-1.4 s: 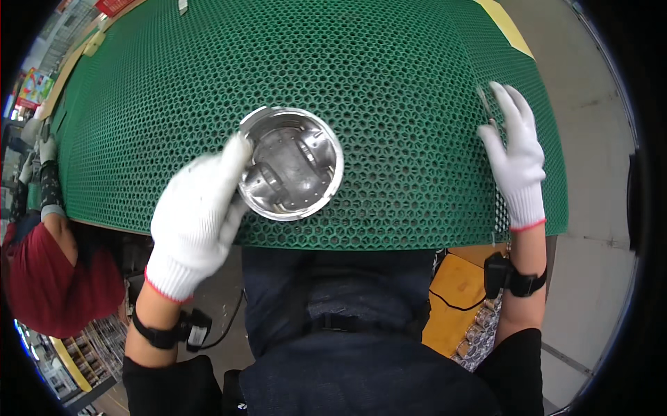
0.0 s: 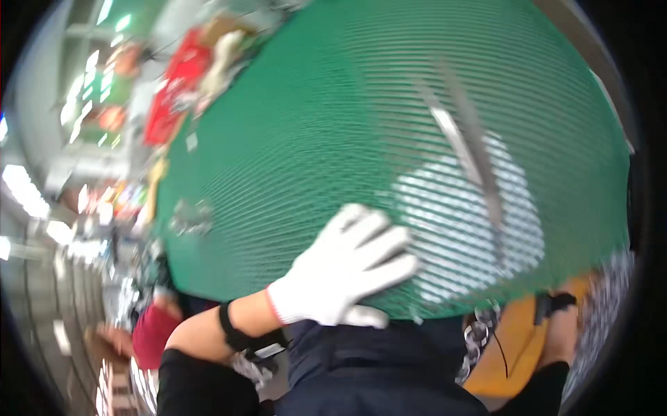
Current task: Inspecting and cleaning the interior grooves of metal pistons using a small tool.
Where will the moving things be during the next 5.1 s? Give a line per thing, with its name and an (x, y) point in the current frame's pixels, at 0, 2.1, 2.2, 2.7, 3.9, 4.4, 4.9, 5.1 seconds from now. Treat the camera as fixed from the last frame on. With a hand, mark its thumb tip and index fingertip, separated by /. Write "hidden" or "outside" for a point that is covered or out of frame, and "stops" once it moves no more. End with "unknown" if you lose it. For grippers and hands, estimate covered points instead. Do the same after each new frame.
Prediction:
metal piston: hidden (266, 252) (253, 246) (241, 240) (228, 238) stops
metal piston: hidden hidden hidden (218, 177) (213, 198) stops
metal piston: hidden (192, 213) (191, 213) (207, 225) (200, 229) stops
metal piston: hidden (208, 144) (204, 143) (215, 164) (205, 171) stops
small metal scraper tool: (450, 132) hidden hidden hidden (428, 80) hidden hidden hidden
left hand: (382, 327)/(399, 258) (188, 248)/(181, 232) (194, 256)/(185, 239) (224, 283)/(214, 266) (224, 275)/(212, 263) (224, 275)/(213, 263) (219, 281)/(208, 269) (221, 292)/(209, 278)
right hand: (538, 237)/(536, 231) (303, 212)/(270, 194) (287, 203)/(258, 190) (265, 200)/(242, 193) (476, 72)/(459, 54) unknown

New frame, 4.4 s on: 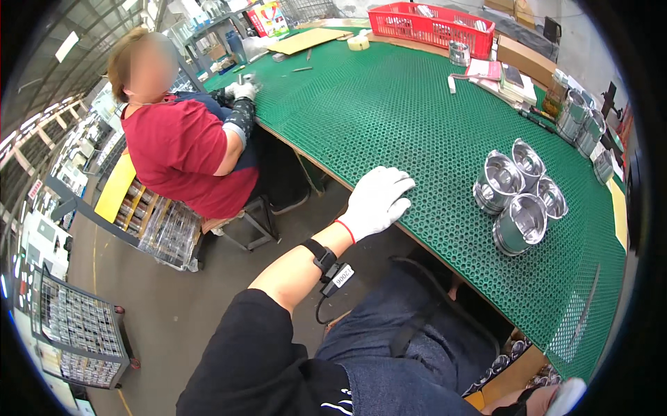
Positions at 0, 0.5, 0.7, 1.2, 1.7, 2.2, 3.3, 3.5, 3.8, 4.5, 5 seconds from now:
metal piston: (520, 224) (520, 224) (520, 224) (520, 224) (515, 220) (489, 234) (501, 223) (499, 218) (486, 231) (507, 263) (500, 250)
metal piston: (498, 182) (498, 182) (498, 182) (491, 162) (488, 144) stops
small metal scraper tool: hidden hidden hidden (548, 316) (522, 301) hidden hidden hidden hidden (507, 279) (500, 276)
left hand: (404, 203)/(408, 183) (385, 198)/(393, 178) (391, 212)/(404, 191) (462, 187)/(479, 186) (495, 238)/(502, 232) (485, 228)/(485, 223) (487, 244)/(488, 224) (485, 232)/(491, 220) (448, 233)/(468, 211) (485, 261)/(516, 246) (510, 232)/(514, 230)

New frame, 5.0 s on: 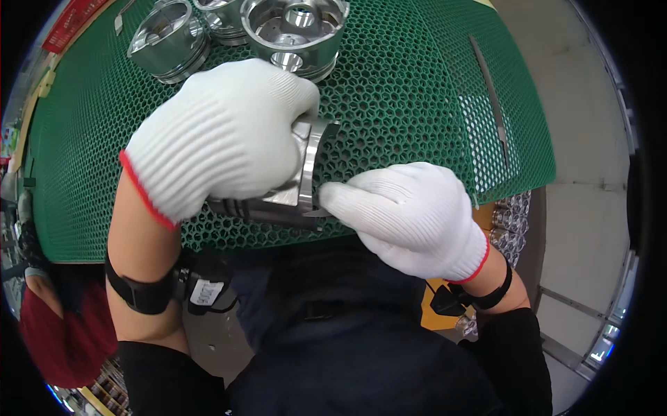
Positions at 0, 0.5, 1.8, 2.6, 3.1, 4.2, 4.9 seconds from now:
metal piston: (281, 177) (198, 200) (304, 175) (200, 191) (66, 133) stops
metal piston: (296, 35) (296, 35) (296, 35) (296, 35) (296, 35) (215, 186) (213, 195)
small metal scraper tool: (317, 213) hidden (345, 221) (405, 158) (393, 174) hidden (458, 162)
left hand: (280, 126)/(289, 111) (205, 228)/(135, 159) (309, 129)/(316, 115) (227, 276)/(206, 223) (102, 134)/(88, 87) (234, 235)/(224, 225) (238, 260)/(201, 221)
right hand: (359, 218)/(331, 200) (378, 243)/(355, 226) (353, 223)/(383, 217) (404, 165)/(403, 154) (394, 182)/(397, 163) (316, 197)/(293, 174) (432, 170)/(395, 143)

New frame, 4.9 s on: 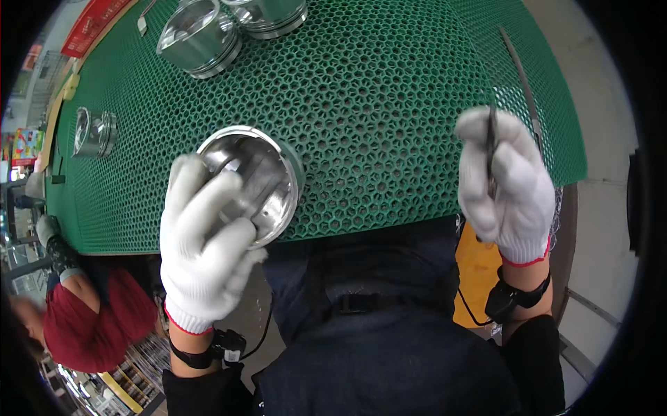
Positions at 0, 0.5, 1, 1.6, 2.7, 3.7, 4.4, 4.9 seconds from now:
metal piston: (248, 185) (264, 157) (263, 186) (347, 193) (285, 198) (334, 161) (219, 174) (85, 133)
small metal scraper tool: (491, 151) (316, 158) (434, 159) (357, 221) (416, 237) (378, 213) (441, 129) (437, 144)
left hand: (273, 250)/(235, 211) (286, 216)/(280, 202) (260, 178)/(257, 118) (331, 170)/(343, 134) (267, 200)/(245, 132) (325, 115)/(333, 105) (255, 264)/(239, 204) (114, 131)/(95, 107)
right hand: (465, 159)/(429, 132) (356, 178)/(329, 158) (434, 169)/(402, 157) (385, 227)/(367, 209) (415, 242)/(393, 251) (396, 216)/(422, 208) (446, 139)/(447, 133) (439, 153)/(443, 141)

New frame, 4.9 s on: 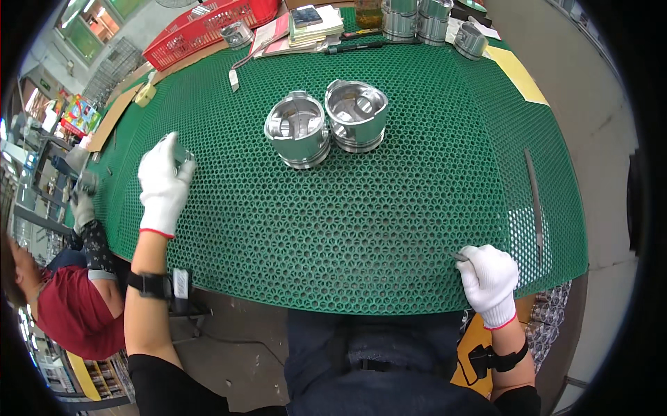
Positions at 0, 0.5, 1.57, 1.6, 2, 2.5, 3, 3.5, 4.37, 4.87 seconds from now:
metal piston: (298, 129) (325, 215) (342, 258) (344, 254) (358, 243) (351, 268) (394, 286) (390, 253) (357, 264) (405, 290)
small metal scraper tool: (460, 257) (464, 246) (414, 281) (418, 282) (393, 250) (433, 266) (425, 299) (408, 279) (417, 300) (422, 312)
left hand: (199, 167)/(188, 137) (317, 246)/(315, 232) (366, 341)/(337, 302) (368, 344)/(336, 300) (361, 265)/(355, 245) (294, 270)/(295, 231) (379, 276)/(410, 251) (397, 230)/(400, 215) (332, 286)/(297, 228) (383, 284)/(416, 254)
right hand: (459, 264)/(464, 255) (466, 255)/(464, 235) (426, 289)/(406, 275) (431, 290)/(410, 276) (429, 263)/(411, 243) (442, 275)/(421, 261) (436, 305)/(423, 288) (433, 289)/(419, 274) (437, 335)/(415, 323) (431, 317)/(421, 305)

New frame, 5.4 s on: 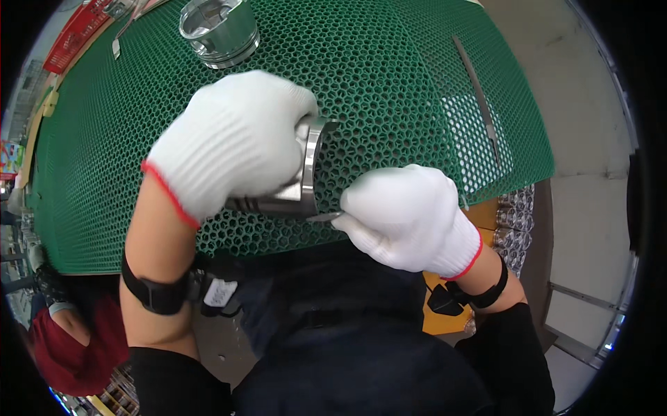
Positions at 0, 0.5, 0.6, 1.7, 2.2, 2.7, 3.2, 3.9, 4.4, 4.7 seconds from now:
metal piston: (287, 172) (183, 208) (192, 205) hidden (48, 193) (48, 193) (48, 193) (48, 193) (48, 193) hidden
metal piston: (220, 31) (220, 31) (220, 31) (220, 31) (235, 25) (196, 109) (199, 134) (199, 113) (197, 187) (207, 190)
small metal scraper tool: (326, 216) (391, 159) (391, 160) hidden hidden hidden hidden (390, 152) (277, 175) hidden
left hand: (289, 130)/(294, 120) (185, 240)/(142, 181) (192, 278)/(155, 213) (92, 134)/(101, 56) (251, 43)/(250, 15) (247, 150)/(221, 118) (247, 268)/(219, 246) (189, 170)/(175, 124) (193, 185)/(183, 168) (208, 205)/(195, 203)
right hand: (338, 218)/(365, 214) (391, 166)/(395, 158) (393, 166)/(396, 158) (392, 171)/(391, 155) (399, 159)/(394, 149) (387, 141)/(389, 131) (393, 132)/(395, 122) (392, 162)/(394, 148) (338, 181)/(298, 153) (301, 186)/(266, 162)

